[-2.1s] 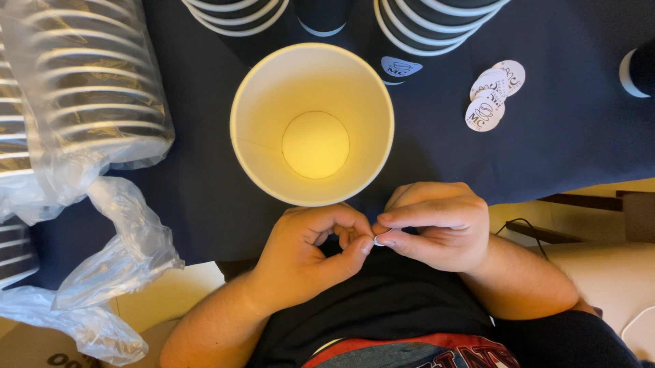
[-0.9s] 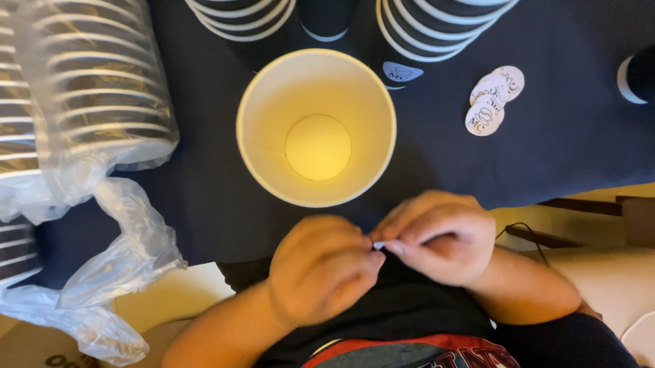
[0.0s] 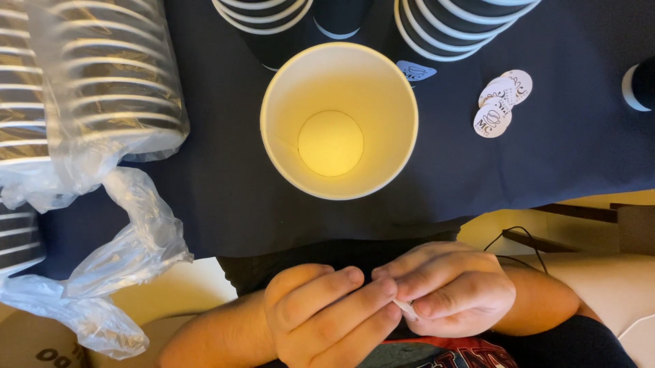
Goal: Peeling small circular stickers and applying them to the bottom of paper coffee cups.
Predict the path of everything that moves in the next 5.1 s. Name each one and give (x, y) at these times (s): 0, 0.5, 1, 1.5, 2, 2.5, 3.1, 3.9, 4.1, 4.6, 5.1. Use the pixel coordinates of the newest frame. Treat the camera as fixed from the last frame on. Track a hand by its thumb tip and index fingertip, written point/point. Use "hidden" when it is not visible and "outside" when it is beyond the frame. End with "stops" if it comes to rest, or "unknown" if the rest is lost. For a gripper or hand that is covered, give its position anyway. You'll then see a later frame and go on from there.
round white MC logo sticker: (405, 308) (405, 307) (404, 308) (403, 303) (404, 301) (402, 304) (402, 302) (398, 288) (398, 287) (396, 286) (391, 282)
left hand: (376, 321)/(391, 310) (374, 324)/(394, 304) (378, 323)/(393, 306) (383, 305)/(390, 301) (379, 311)/(390, 300) (367, 313)/(390, 300) (371, 310)/(390, 297) (381, 294)/(387, 300) (388, 284)/(391, 298) (382, 294)/(394, 290) (376, 282)/(384, 278)
right hand: (399, 320)/(415, 307) (392, 309)/(413, 305) (394, 312)/(413, 308) (388, 307)/(410, 303) (393, 310)/(410, 304) (393, 313)/(410, 307) (388, 308)/(408, 304) (397, 297)/(412, 292) (396, 298)/(412, 294) (393, 296)/(409, 294) (389, 297)/(404, 292)

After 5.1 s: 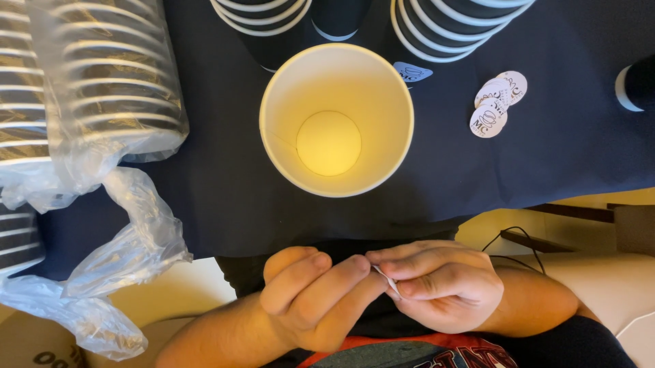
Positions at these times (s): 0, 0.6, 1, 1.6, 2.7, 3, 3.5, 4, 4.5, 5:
round white MC logo sticker: (388, 280) (389, 284) (373, 267) (363, 278) (366, 279) (365, 281) (366, 281) (372, 301) (373, 305) (419, 213)
round white sticker backing paper: hidden hidden hidden hidden hidden hidden hidden hidden (367, 304) (254, 176)
left hand: (373, 280)/(381, 275) (322, 297)/(385, 279) (364, 275)/(367, 270) (351, 285)/(359, 283) (357, 283)/(364, 278) (350, 287)/(360, 287) (350, 295)/(359, 284) (355, 292)/(354, 290) (364, 294)/(356, 295) (238, 189)/(241, 192)
right hand: (386, 295)/(400, 290) (387, 297)/(402, 292) (374, 283)/(387, 282) (369, 294)/(377, 291) (370, 293)/(378, 290) (368, 295)/(380, 294) (369, 297)/(380, 295) (387, 296)/(371, 295) (391, 299)/(375, 295) (449, 214)/(443, 213)

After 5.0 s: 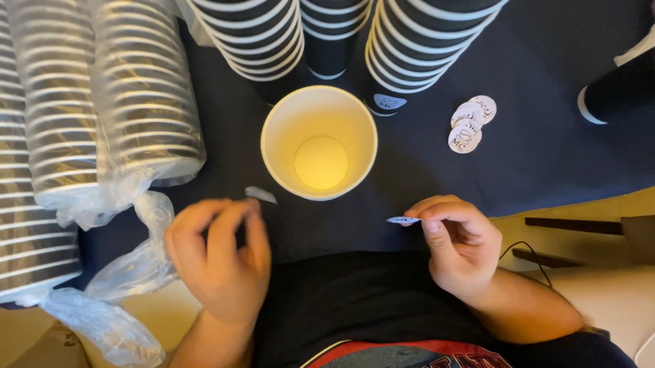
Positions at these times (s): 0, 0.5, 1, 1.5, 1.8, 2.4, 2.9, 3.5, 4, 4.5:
round white MC logo sticker: (403, 220) (416, 223) (435, 318) (409, 306) (376, 265) (359, 253) (361, 251) (370, 269) (329, 263) (368, 289)
round white sticker backing paper: (261, 194) (257, 156) stops
short stack of black paper cups: (319, 145) (316, 141) (295, 190) (346, 231) (343, 196) (333, 192) (339, 193) (346, 209) (282, 195) (295, 247)
single black paper cup: hidden hidden (347, 245) (377, 294) (357, 254) (343, 242) (347, 241) (360, 265) (324, 255) (378, 272)
left hand: (247, 203)/(249, 205) (348, 189)/(300, 144) (288, 240)/(311, 181) (327, 294)/(370, 227) (328, 247)/(338, 181) (323, 241)/(333, 173) (352, 259)/(341, 176) (347, 271)/(350, 200) (294, 280)/(300, 196) (328, 299)/(333, 226)
right hand: (429, 219)/(425, 219) (440, 237)/(431, 232) (459, 311)/(452, 304) (433, 291)/(425, 288) (394, 266)/(392, 255) (375, 255)/(377, 247) (375, 253)/(378, 246) (381, 257)/(401, 259) outside (353, 338)/(358, 173)

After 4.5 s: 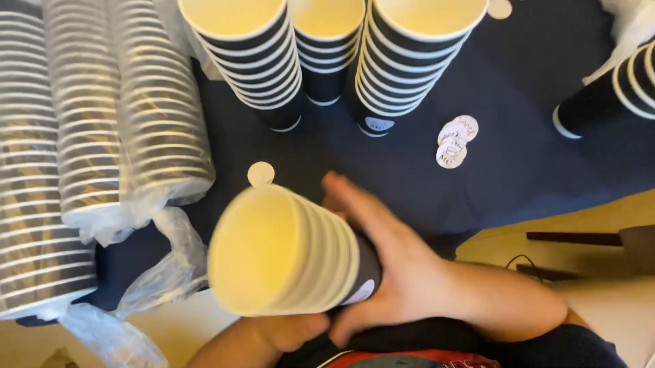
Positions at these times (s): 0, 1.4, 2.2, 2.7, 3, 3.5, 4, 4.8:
short stack of black paper cups: (292, 254) (316, 211) (348, 185) stops
single black paper cup: (363, 271) (324, 115) stops
round white MC logo sticker: (450, 155) (450, 154) (373, 266) (362, 273) (365, 289) (362, 295) (365, 306) (365, 308)
left hand: (324, 303)/(328, 238) (339, 251)/(285, 188) (359, 264)/(354, 261) (354, 271)/(356, 270) (352, 280)/(359, 281) (345, 290)/(356, 291) (348, 304)/(359, 304) (350, 308)/(360, 307)
right hand: (347, 338)/(345, 187) (418, 169)/(436, 144) (370, 273)/(372, 262) (366, 286)/(368, 278) (367, 297)/(369, 289) (366, 311)/(368, 303) (373, 320)/(375, 312) (371, 323)/(373, 316)

